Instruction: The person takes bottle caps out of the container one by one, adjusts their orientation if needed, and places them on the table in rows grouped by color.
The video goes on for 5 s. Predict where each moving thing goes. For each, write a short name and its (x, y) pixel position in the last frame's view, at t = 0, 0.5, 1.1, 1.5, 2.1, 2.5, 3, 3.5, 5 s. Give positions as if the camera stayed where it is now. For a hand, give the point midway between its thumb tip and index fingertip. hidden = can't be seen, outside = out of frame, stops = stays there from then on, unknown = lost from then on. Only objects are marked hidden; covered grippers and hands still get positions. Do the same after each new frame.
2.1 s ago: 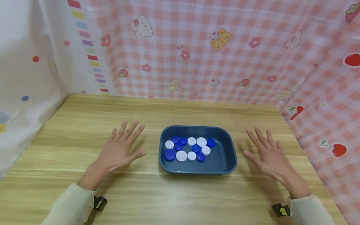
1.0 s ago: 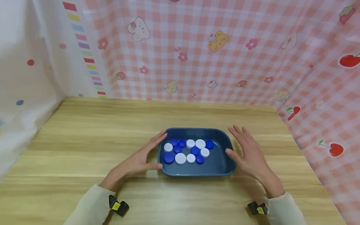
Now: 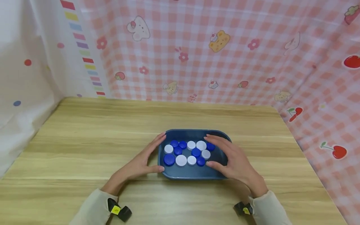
small white bottle cap: (192, 160) (192, 160) (192, 160) (191, 161) (192, 162) (194, 162) (193, 162) (194, 160) (170, 199)
right hand: (204, 149) (197, 156) (193, 163) (191, 162) (190, 164) (190, 164) (189, 163) (190, 162) (169, 200)

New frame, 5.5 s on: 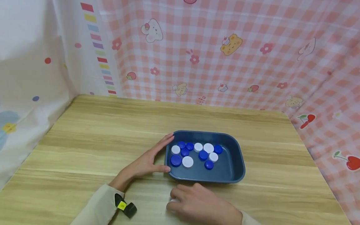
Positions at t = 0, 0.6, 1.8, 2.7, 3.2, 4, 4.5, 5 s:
right hand: (172, 210) (173, 203) (178, 186) (184, 163) (184, 162) (185, 166) (186, 163) (186, 166)

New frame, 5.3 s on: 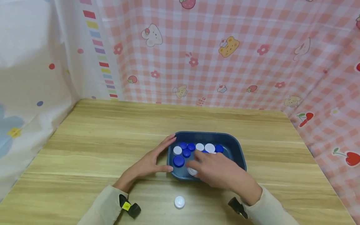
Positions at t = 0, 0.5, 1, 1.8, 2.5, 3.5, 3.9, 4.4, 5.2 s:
large white bottle cap: (192, 171) (194, 186) (193, 198) (192, 203) stops
right hand: (189, 169) (191, 185) (190, 196) (190, 201) (189, 202) (189, 197) (197, 180) (202, 163) (207, 161)

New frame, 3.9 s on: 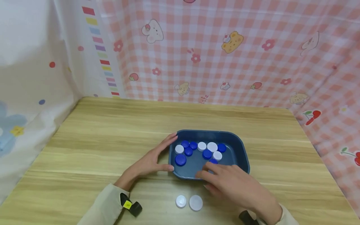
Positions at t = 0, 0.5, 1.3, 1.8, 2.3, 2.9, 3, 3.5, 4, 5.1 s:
blue bottle cap: (213, 161) (213, 161) (212, 163) (212, 163) (212, 165) (212, 165) (212, 165) (212, 166) (212, 165) (210, 171)
right hand: (198, 180) (204, 163) (209, 161) (209, 163) (208, 164) (208, 165) (208, 165) (208, 165) (207, 165) (206, 171)

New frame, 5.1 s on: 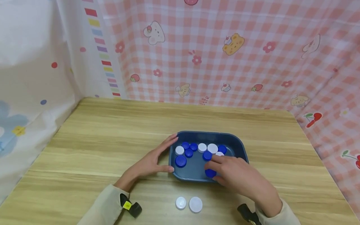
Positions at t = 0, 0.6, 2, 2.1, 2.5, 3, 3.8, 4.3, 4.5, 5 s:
blue bottle cap: (210, 173) (200, 186) (177, 224) (177, 224) (178, 224) (178, 224) (179, 221) stops
right hand: (207, 173) (197, 186) outside outside outside outside (179, 218) (196, 182) (203, 173) (209, 166)

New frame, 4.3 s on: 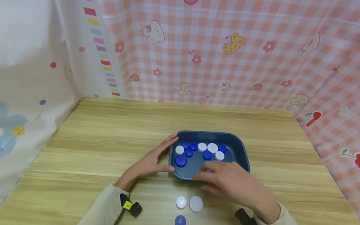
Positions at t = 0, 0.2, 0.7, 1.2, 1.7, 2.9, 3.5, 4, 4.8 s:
white bottle cap: (219, 156) (219, 156) (219, 156) (219, 156) (220, 159) (220, 159) (218, 167) (213, 186) (200, 206)
right hand: (196, 182) (203, 173) (209, 165) (213, 158) (214, 159) (214, 160) (212, 168) (208, 185) (196, 205)

